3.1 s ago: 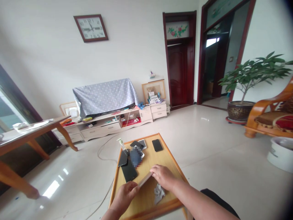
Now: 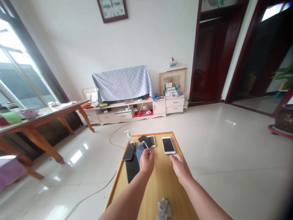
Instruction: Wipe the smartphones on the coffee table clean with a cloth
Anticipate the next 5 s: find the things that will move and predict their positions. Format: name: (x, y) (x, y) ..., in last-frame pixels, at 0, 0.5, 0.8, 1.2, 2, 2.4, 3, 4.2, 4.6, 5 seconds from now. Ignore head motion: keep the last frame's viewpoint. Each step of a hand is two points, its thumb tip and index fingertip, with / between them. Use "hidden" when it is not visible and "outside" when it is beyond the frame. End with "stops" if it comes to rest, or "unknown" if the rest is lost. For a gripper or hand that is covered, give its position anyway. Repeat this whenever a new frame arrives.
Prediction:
black smartphone with white sticker: (129, 152) (130, 152) (130, 152) (128, 148) (145, 186) (151, 193) (152, 202) (145, 203) (144, 204) (142, 204)
small gray-white cloth: (164, 208) (164, 208) (164, 208) (164, 208) (161, 209) (167, 199) (172, 202) (159, 190) (155, 189) (153, 182)
left hand: (152, 153)/(150, 151) (132, 156)/(126, 156) (131, 156)/(127, 157) (125, 156)/(126, 158) (126, 219)/(132, 201) outside/(138, 212) outside/(137, 217) outside/(121, 216) outside/(117, 208) outside/(118, 207)
right hand: (171, 156)/(170, 158) (164, 161)/(163, 164) (163, 160)/(164, 164) (165, 161)/(165, 164) outside (172, 219)/outside outside outside/(140, 213) outside/(133, 213) (130, 216)/(132, 202)

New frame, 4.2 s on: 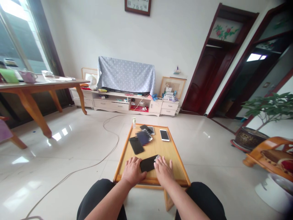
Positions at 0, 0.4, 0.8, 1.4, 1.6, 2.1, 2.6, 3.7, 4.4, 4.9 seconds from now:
small gray-white cloth: (157, 159) (154, 159) (153, 154) (153, 159) (153, 160) (154, 160) (153, 161) (161, 153) (156, 160) (160, 162)
left hand: (144, 172)/(142, 160) (144, 172)/(141, 155) (144, 172)/(141, 155) (145, 170)/(142, 154) (145, 171)/(142, 155) (145, 170)/(144, 159) (147, 168)/(147, 163) (143, 160)/(143, 162) (144, 162)/(142, 163) (148, 171)/(147, 161)
right hand: (154, 164)/(154, 160) (152, 163)/(149, 160) (150, 159)/(148, 155) (152, 163)/(151, 157) (153, 165)/(150, 159) (155, 166)/(152, 160) (158, 169)/(152, 161) (167, 155)/(164, 153) (161, 162)/(158, 163) (164, 159)/(163, 159)

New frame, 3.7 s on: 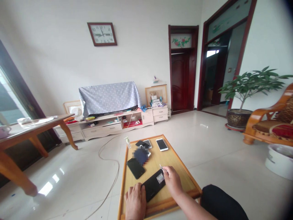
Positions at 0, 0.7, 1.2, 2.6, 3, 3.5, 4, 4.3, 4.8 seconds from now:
small gray-white cloth: (162, 169) (158, 180) (163, 180) (151, 183) (154, 172) (148, 177) (162, 173) (156, 178) (147, 184)
left hand: (142, 188)/(143, 190) (144, 189)/(143, 191) (150, 199)/(147, 187) (147, 197)/(144, 184) (149, 197)/(143, 183) (148, 196)/(142, 182) (150, 198)/(145, 185) (150, 198)/(146, 185) (144, 195)/(143, 182)
right hand: (165, 171)/(162, 169) (162, 182)/(159, 184) (165, 177)/(164, 177) (151, 192)/(148, 185) (150, 180)/(148, 175) (147, 183)/(144, 179) (160, 181)/(159, 175) (156, 186)/(152, 181) (146, 194)/(141, 189)

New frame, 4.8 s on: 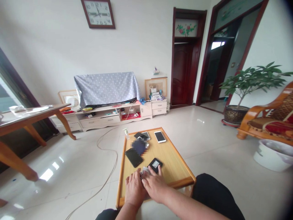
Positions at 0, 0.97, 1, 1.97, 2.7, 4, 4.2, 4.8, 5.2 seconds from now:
black smartphone with white sticker: (152, 168) (157, 166) (157, 165) (167, 165) (162, 161) (156, 165) stops
small gray-white cloth: (145, 172) (165, 157) (166, 157) (172, 159) (169, 157) (158, 155) (153, 161) (163, 157) (157, 160)
left hand: (142, 181)/(141, 170) (150, 175)/(151, 166) (151, 173)/(153, 165) (170, 172)/(166, 163) (162, 174)/(160, 165) (156, 175)/(151, 168) stops
right hand: (144, 181)/(139, 177) (166, 163)/(163, 162) (167, 163)/(165, 162) (176, 161)/(175, 162) (170, 156)/(169, 155) (158, 160)/(154, 158) (155, 164)/(150, 161) (164, 155)/(163, 156) (160, 162)/(157, 163)

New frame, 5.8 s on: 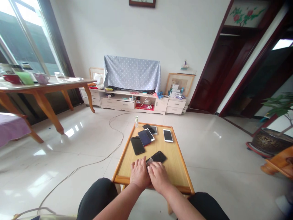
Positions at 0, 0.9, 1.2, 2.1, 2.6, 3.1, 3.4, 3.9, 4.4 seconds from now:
black smartphone with white sticker: (156, 159) (153, 162) (154, 161) (156, 161) (152, 161) (154, 161) (155, 160) (152, 151) (163, 137)
small gray-white cloth: (150, 162) (160, 148) (158, 153) (155, 160) (165, 149) (176, 155) (178, 150) (185, 145) (185, 145)
left hand: (149, 168)/(146, 158) (151, 169)/(147, 156) (151, 167)/(148, 157) (152, 167)/(148, 156) (156, 167)/(154, 158) unknown
right hand: (151, 166)/(148, 163) (158, 153)/(157, 149) (158, 159)/(155, 153) (157, 166)/(152, 161) (165, 154)/(162, 150) (178, 158)/(175, 159) (182, 152)/(178, 152) (188, 144)/(184, 148) (188, 144)/(185, 148)

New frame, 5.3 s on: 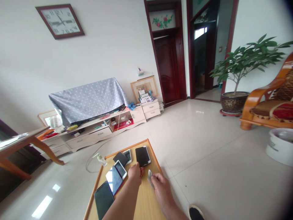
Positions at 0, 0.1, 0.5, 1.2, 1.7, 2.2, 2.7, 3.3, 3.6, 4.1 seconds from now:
large black smartphone: (104, 199) (104, 199) (104, 199) (104, 199) (105, 196) outside outside outside stops
small gray-white cloth: (151, 178) (151, 178) (150, 177) (149, 180) (146, 185) (140, 201) outside outside outside outside
right hand: (152, 176)/(151, 182) (152, 176)/(151, 182) (151, 175)/(150, 181) (149, 178)/(149, 181) (147, 185)/(148, 189) (141, 204)/(143, 200) outside outside outside outside

